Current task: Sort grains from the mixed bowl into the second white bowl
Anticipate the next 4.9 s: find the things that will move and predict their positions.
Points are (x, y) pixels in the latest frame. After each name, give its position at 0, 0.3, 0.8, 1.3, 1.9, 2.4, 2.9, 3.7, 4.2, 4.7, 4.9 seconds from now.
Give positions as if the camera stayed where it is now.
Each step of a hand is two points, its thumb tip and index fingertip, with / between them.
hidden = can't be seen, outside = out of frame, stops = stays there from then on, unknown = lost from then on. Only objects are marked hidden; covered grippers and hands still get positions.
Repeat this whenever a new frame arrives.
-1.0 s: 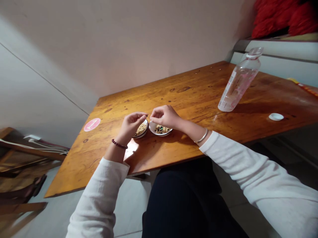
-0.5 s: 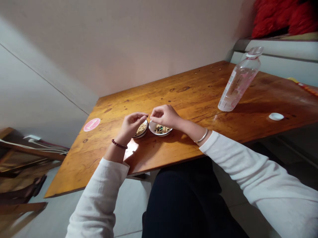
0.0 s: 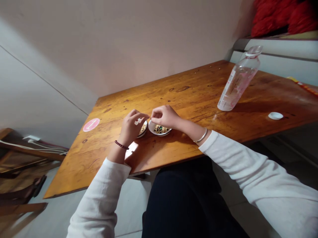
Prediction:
left hand: (147, 118)/(149, 117) (148, 118)/(149, 118) (148, 117)/(144, 120) (148, 116)/(144, 120) (143, 125)/(140, 125) (139, 123)/(139, 123) (148, 118)/(146, 116) (149, 118)/(147, 118) stops
right hand: (152, 119)/(152, 120) (152, 120)/(151, 121) (149, 121)/(147, 120) (148, 121)/(147, 121) (149, 117)/(150, 116) (150, 115)/(150, 112) (149, 118)/(150, 118) (150, 119)/(150, 119) (150, 121)/(149, 121) (147, 122)/(148, 120) (148, 117)/(148, 117)

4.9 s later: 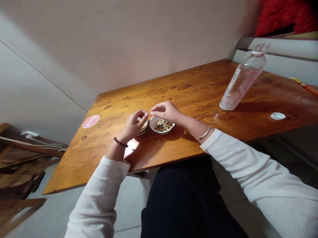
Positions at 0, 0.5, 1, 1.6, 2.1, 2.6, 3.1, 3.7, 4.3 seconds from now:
left hand: (150, 115)/(148, 118) (145, 117)/(142, 119) (145, 123)/(145, 122) (141, 129)/(141, 124) (142, 125)/(142, 124) (140, 122)/(139, 121) (143, 126)/(143, 126) (142, 120)/(143, 120) (150, 118)/(149, 116)

